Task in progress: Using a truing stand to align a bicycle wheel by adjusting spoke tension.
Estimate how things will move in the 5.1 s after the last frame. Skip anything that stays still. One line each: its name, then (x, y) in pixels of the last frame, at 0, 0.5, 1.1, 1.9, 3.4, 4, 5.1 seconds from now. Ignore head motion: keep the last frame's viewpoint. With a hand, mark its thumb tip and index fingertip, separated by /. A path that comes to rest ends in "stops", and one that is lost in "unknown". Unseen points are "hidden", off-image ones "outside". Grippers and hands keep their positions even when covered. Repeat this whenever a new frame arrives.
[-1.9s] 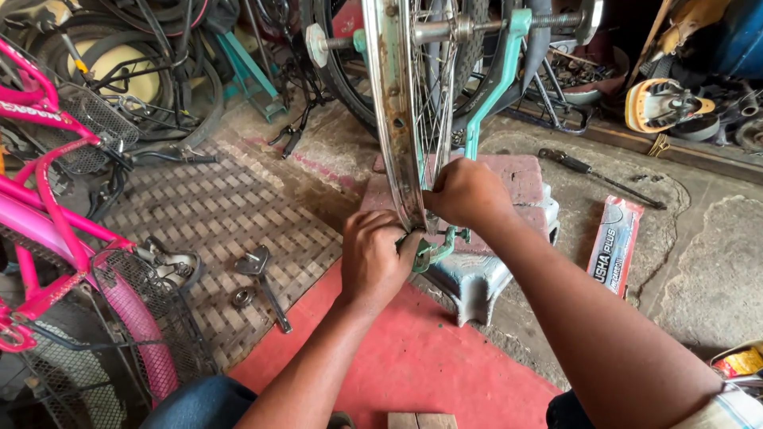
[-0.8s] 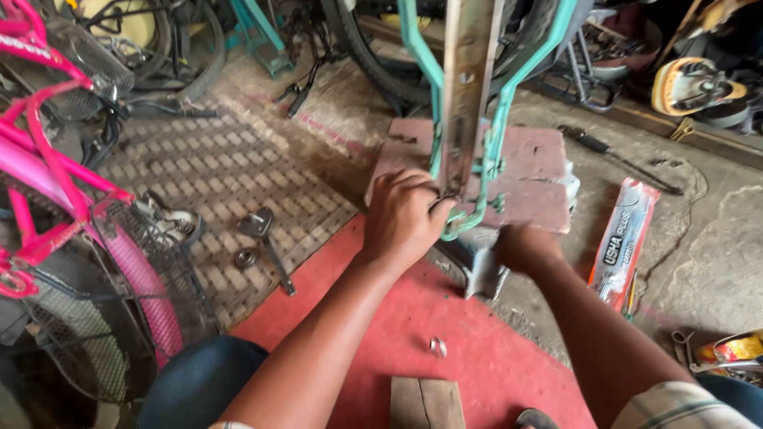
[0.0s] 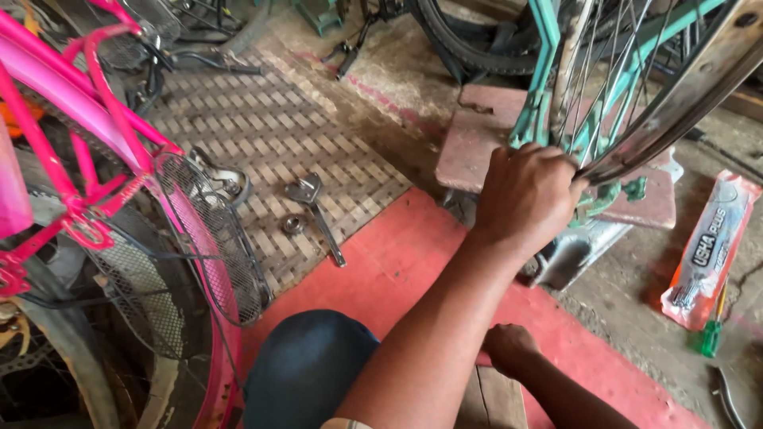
bare silver spoked bicycle wheel: (650, 77) (665, 29) outside outside outside outside outside
small round metal spoke wrench: (655, 255) (723, 187) outside outside hidden outside outside
left hand: (587, 182)/(569, 185) (589, 184)/(576, 178) (615, 196)/(597, 199) (616, 196)/(607, 190) (632, 191)/(612, 194) (627, 187)/(607, 196) (616, 191)/(605, 193)
right hand: (497, 350)/(494, 344) (654, 181)/(649, 185) (624, 160)/(608, 144) (609, 149)/(620, 159) (598, 161)/(594, 154) (600, 147)/(601, 165) (618, 153)/(620, 155)

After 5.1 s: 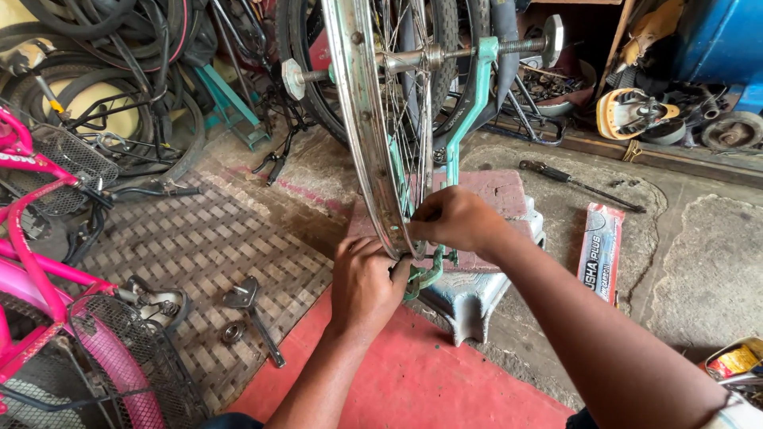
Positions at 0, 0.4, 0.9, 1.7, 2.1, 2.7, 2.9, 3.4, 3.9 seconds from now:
bare silver spoked bicycle wheel: (381, 113) (381, 113) (396, 115) (401, 114) (392, 113) (396, 117) (401, 118) (401, 118) (384, 108)
small round metal spoke wrench: (417, 244) (418, 237) (432, 231) hidden hidden hidden hidden hidden hidden
left hand: (408, 259)/(402, 262) (409, 258)/(399, 266) (408, 263)/(396, 253) (338, 281)/(342, 266) (340, 273)/(342, 271) (354, 272)/(352, 263) (356, 270)/(354, 263) (355, 268)/(350, 271) (336, 259)/(338, 235)
right hand: (412, 227)/(424, 225) (418, 233)/(409, 224) (427, 225)/(419, 212) (401, 246)/(408, 230) (395, 237)/(393, 222) (377, 226)/(403, 235) (378, 237)/(393, 217) (389, 231)/(390, 219) (451, 225)/(447, 215)

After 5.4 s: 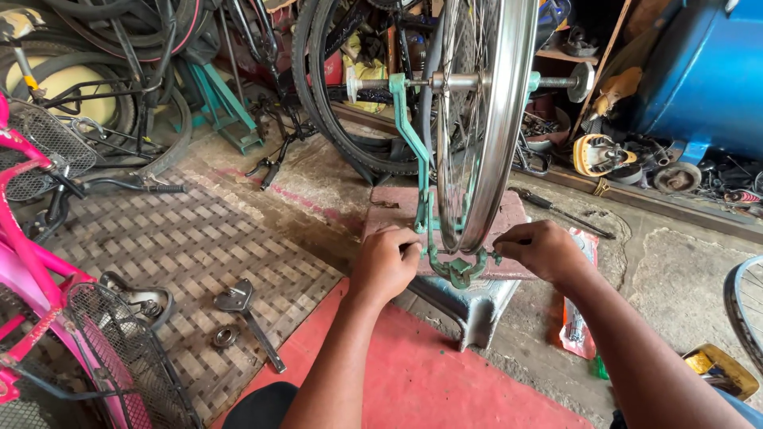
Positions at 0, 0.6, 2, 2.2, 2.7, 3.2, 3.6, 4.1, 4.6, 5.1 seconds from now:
bare silver spoked bicycle wheel: (486, 114) (486, 114) (486, 114) (486, 114) (486, 117) (492, 120) (502, 119) (470, 115) stops
small round metal spoke wrench: hidden hidden hidden hidden hidden (502, 225) (507, 212) (492, 214) (481, 221) (490, 223)
left hand: (417, 244)/(418, 238) (418, 244)/(416, 245) (421, 249)/(424, 237) (420, 245)/(423, 235) (466, 237)/(457, 234) (472, 225)/(459, 231) (486, 245)/(475, 227) (490, 248)/(483, 238) (494, 238)/(491, 231) (493, 240)/(492, 229)
right hand: (500, 249)/(501, 245) (501, 249)/(501, 245) (499, 249)/(501, 245) (501, 250)/(501, 245) (500, 248)/(501, 245) (507, 228)/(505, 208) (508, 212)/(503, 203) (505, 213)/(491, 201) (489, 212)/(474, 208) (497, 209)/(489, 209)

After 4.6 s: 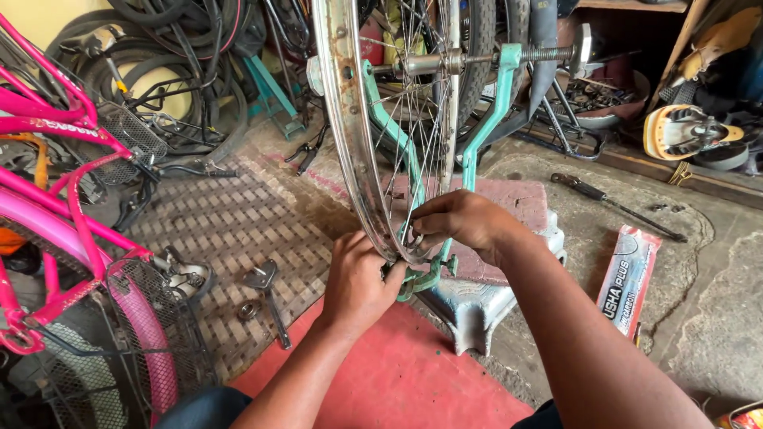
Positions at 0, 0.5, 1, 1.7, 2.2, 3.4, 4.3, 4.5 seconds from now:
small round metal spoke wrench: (414, 236) (432, 237) (421, 246) (422, 241) (436, 227) (420, 248) hidden hidden
left hand: (404, 260)/(401, 252) (403, 263)/(401, 251) (403, 266)/(400, 255) (407, 265)/(401, 260) (406, 266)/(399, 262) (407, 264)/(400, 263) (407, 266)/(400, 261) (402, 264)/(389, 264)
right hand: (418, 228)/(412, 221) (437, 223)/(436, 220) (416, 236)/(432, 237) (417, 248)/(421, 236) (433, 224)/(440, 224) (416, 235)/(409, 239) (418, 235)/(428, 237) (421, 221)/(434, 231)

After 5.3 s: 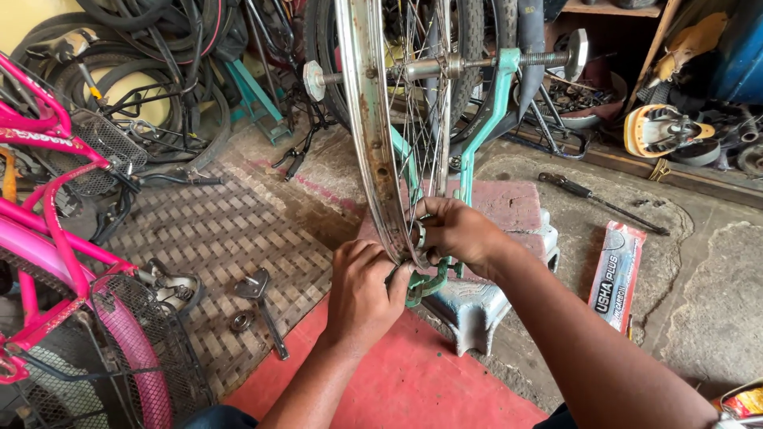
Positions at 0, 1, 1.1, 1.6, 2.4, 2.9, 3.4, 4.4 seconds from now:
bare silver spoked bicycle wheel: (387, 119) (389, 122) (390, 122) (386, 120) (429, 121) (420, 123) (415, 116) (413, 119)
small round metal spoke wrench: (420, 236) (421, 253) (423, 248) (432, 223) hidden hidden hidden hidden
left hand: (406, 267)/(398, 269) (406, 267)/(394, 275) (407, 268)/(397, 272) (407, 270)/(394, 278) (382, 258)/(379, 259) (342, 275)/(339, 276) (343, 271)/(334, 278) (346, 270)/(344, 272)
right hand: (414, 242)/(411, 229) (413, 245)/(415, 241) (416, 232)/(421, 227) (432, 213)/(421, 214) (420, 242)/(409, 238) (394, 243)/(393, 234) (393, 248)/(396, 252) (381, 252)/(367, 213)

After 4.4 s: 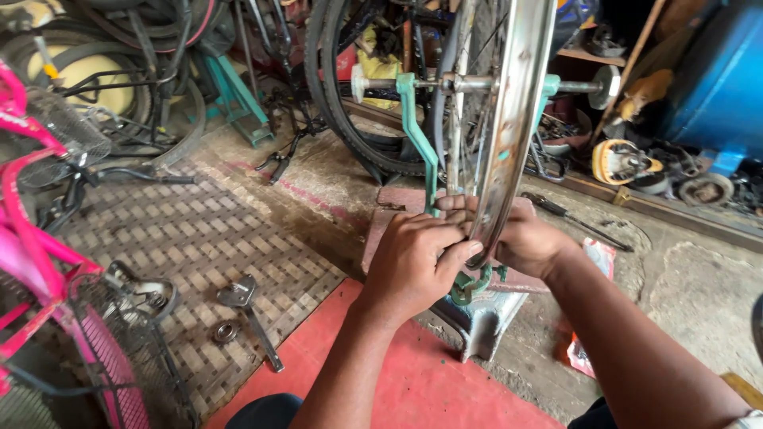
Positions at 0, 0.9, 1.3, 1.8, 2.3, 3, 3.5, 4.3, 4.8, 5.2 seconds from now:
bare silver spoked bicycle wheel: (501, 119) (500, 122) (492, 118) (484, 117) (482, 117) (475, 127) stops
left hand: (478, 246)/(465, 249) (491, 224)/(467, 244) (483, 244)/(463, 255) (481, 228)/(457, 234) (455, 217)/(440, 231) (396, 265)/(399, 247) (400, 272)/(410, 252) (429, 272)/(433, 259) (436, 273)/(433, 264) (438, 270)/(433, 261)
right hand: (469, 238)/(442, 204) (472, 227)/(459, 210) (463, 233)/(461, 223) (494, 231)/(492, 222) (489, 275)/(489, 261) (487, 277)/(487, 264) stops

